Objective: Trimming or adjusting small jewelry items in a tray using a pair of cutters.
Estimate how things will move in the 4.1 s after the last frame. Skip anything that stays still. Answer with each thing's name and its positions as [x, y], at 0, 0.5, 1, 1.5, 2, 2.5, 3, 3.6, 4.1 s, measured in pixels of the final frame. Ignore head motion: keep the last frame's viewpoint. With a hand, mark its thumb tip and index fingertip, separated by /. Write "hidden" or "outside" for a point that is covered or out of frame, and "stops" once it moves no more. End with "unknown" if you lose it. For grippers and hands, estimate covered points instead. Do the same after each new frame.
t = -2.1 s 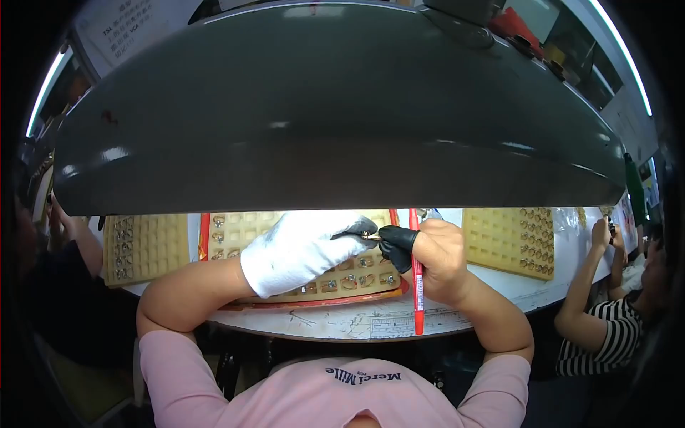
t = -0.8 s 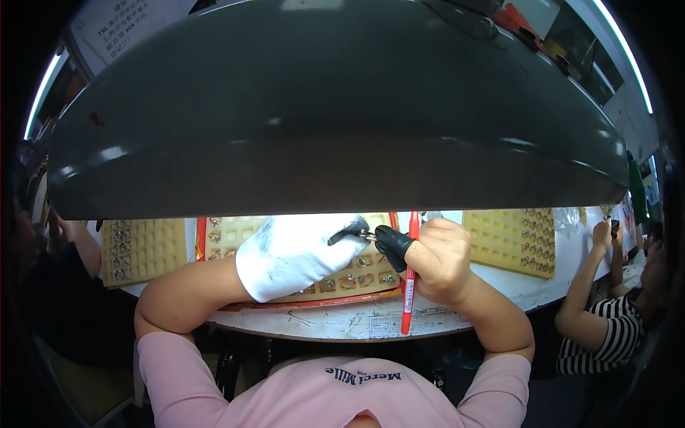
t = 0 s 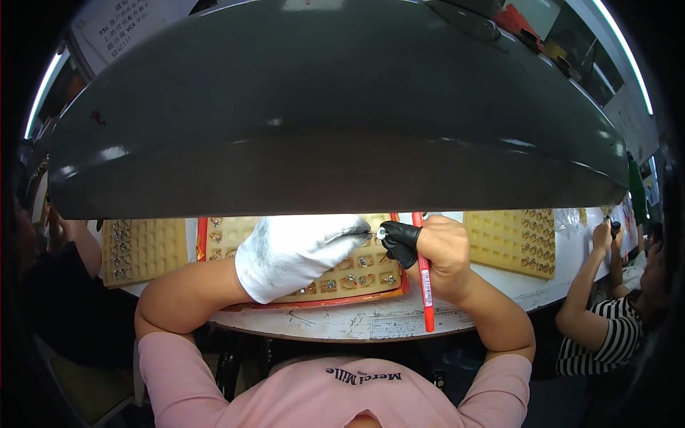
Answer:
red marker pen: [424, 272] [423, 267] [403, 263] [514, 179] [515, 175] [468, 182] [402, 247] [407, 261] [399, 254]
gold ring with stone: hidden hidden hidden hidden [218, 200] [282, 206] [367, 214] [379, 229] [373, 215]
left hand: [346, 243]/[355, 232] [350, 240]/[359, 228] [348, 246]/[354, 237] [350, 214]/[351, 201] [217, 155]/[229, 135] [214, 191]/[218, 184] [355, 229]/[352, 212] [374, 247]/[364, 238] [372, 229]/[370, 220]
right hand: [392, 250]/[392, 235] [397, 249]/[387, 232] [386, 246]/[386, 230] [526, 172]/[526, 165] [524, 170]/[521, 158] [477, 165]/[475, 160] [396, 231]/[400, 230] [395, 239]/[389, 220] [395, 230]/[407, 235]

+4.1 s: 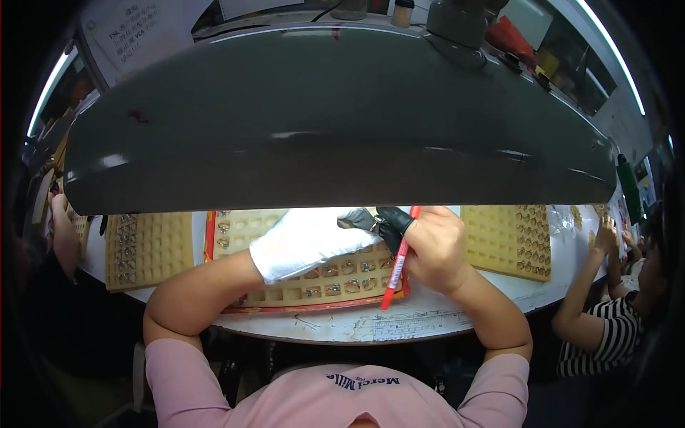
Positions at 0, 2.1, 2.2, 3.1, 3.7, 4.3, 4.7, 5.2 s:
red marker pen: [400, 258] [419, 259] [420, 259] [423, 265] [438, 237] [423, 259] [405, 267] [420, 261]
gold ring with stone: [376, 223] [381, 229] [382, 229] [369, 247] [383, 227] [380, 234] [373, 233] [376, 223]
left hand: [375, 234]/[372, 227] [366, 244]/[372, 223] [370, 245]/[373, 223] [372, 230]/[367, 246] [368, 243]/[362, 237] [366, 233]/[371, 238] stops
right hand: [396, 236]/[407, 240] [384, 249]/[381, 221] [386, 248]/[382, 221] [388, 264]/[373, 246] [390, 234]/[387, 234] [383, 252]/[382, 241] [389, 245]/[391, 236] [390, 245]/[382, 229]

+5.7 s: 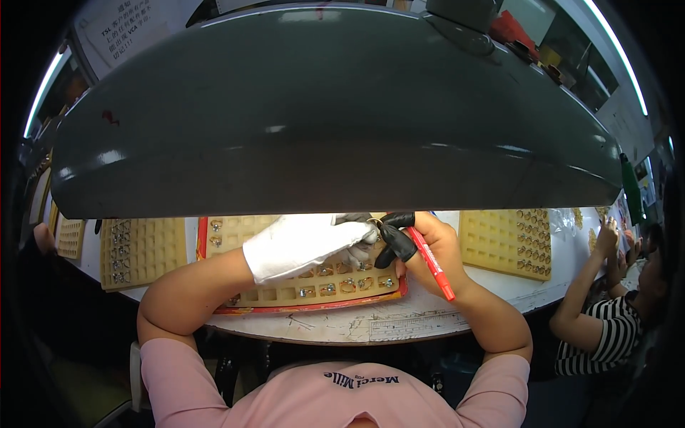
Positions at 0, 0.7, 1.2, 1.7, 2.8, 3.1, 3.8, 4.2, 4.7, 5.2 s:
red marker pen: [427, 256] [435, 244] [432, 250] [409, 259] [432, 249] [416, 260] [422, 256] [425, 253] [442, 234] [428, 255]
gold ring with stone: [376, 225] [376, 228] [376, 228] [372, 226] [381, 225] [378, 226] [373, 220] [377, 231] [382, 221] [371, 240]
right hand: [394, 251]/[381, 234] [390, 235]/[385, 236] [386, 241]/[379, 241] [401, 250]/[412, 255] [396, 241]/[386, 232] [392, 249]/[386, 230] [387, 243]/[381, 228] [388, 244]/[378, 232] [395, 227]/[388, 227] [384, 243]/[377, 238]

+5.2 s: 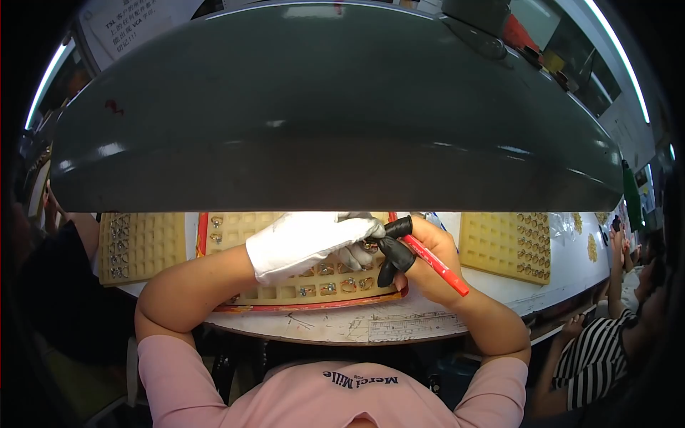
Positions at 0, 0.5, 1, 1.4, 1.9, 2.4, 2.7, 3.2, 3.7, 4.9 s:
red marker pen: [429, 257] [438, 253] [425, 272] [419, 275] [415, 271] stops
gold ring with stone: [372, 241] [378, 226] [382, 229] [380, 231] [380, 228] [378, 230] [381, 230] [386, 231] stops
left hand: [372, 226]/[374, 235] [378, 243]/[380, 236] [376, 236]/[372, 234] [372, 241]/[373, 232] [369, 245]/[370, 230] [369, 248]/[368, 234] [362, 243]/[365, 235] [354, 238]/[367, 225] [353, 240]/[369, 225] [364, 237]/[369, 226]
right hand: [386, 244]/[379, 239] [396, 245]/[388, 229] [402, 250]/[395, 230] [393, 251]/[398, 234] [394, 247]/[398, 228] [396, 249]/[396, 234] [395, 248]/[398, 232] [397, 246]/[400, 232] [394, 243]/[399, 229] [387, 243]/[392, 226]

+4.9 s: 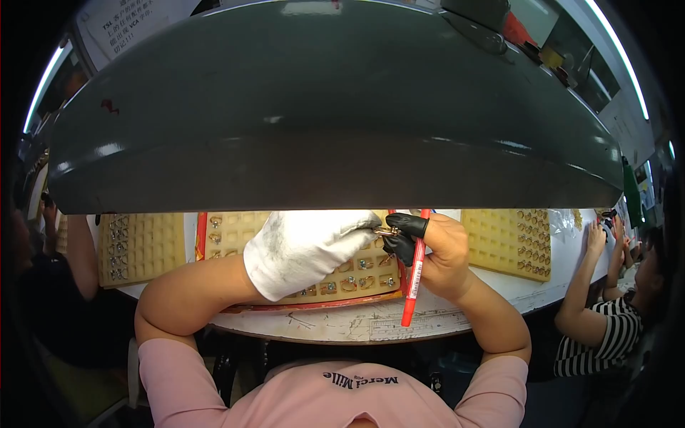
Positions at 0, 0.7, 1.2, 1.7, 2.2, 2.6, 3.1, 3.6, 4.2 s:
red marker pen: [416, 266] [412, 264] [422, 255] [435, 244] [428, 253] [411, 261] [408, 265] [430, 254] [422, 258]
gold ring with stone: [387, 231] [387, 231] [374, 219] [382, 217] [382, 218] [382, 230] [381, 233] stops
left hand: [364, 236]/[369, 224] [362, 238]/[376, 223] [368, 236]/[366, 234] [364, 234]/[372, 230] [371, 234]/[369, 225] [368, 250]/[366, 241] [374, 251]/[371, 242] stops
right hand: [387, 241]/[392, 224] [386, 244]/[386, 222] [387, 244]/[380, 222] [397, 232]/[386, 222] [392, 239]/[384, 220] [385, 243]/[387, 222] [399, 245]/[397, 235] [395, 246]/[379, 231] [386, 245]/[383, 234]

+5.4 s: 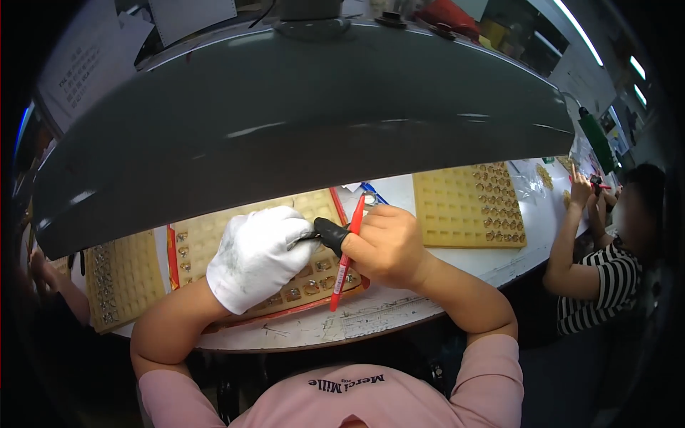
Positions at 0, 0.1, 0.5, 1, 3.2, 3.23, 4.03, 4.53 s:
red marker pen: [347, 253] [348, 251] [469, 164] [475, 167] [362, 253] [363, 253] [382, 223] [361, 260]
gold ring with stone: [181, 235] [181, 235] [181, 235] [181, 235] [324, 233] stops
left hand: [308, 240]/[307, 237] [312, 240]/[308, 237] [275, 202]/[273, 189] [178, 219]/[181, 206] [315, 247]/[308, 239] [316, 248]/[308, 238] [321, 247]/[316, 241] [317, 246]/[313, 243]
right hand: [348, 244]/[351, 244] [348, 242]/[354, 244] [473, 163]/[473, 154] [482, 164]/[479, 159] [348, 236]/[353, 235] [347, 237]/[353, 237] [337, 232]/[329, 235] [342, 239]/[333, 227]

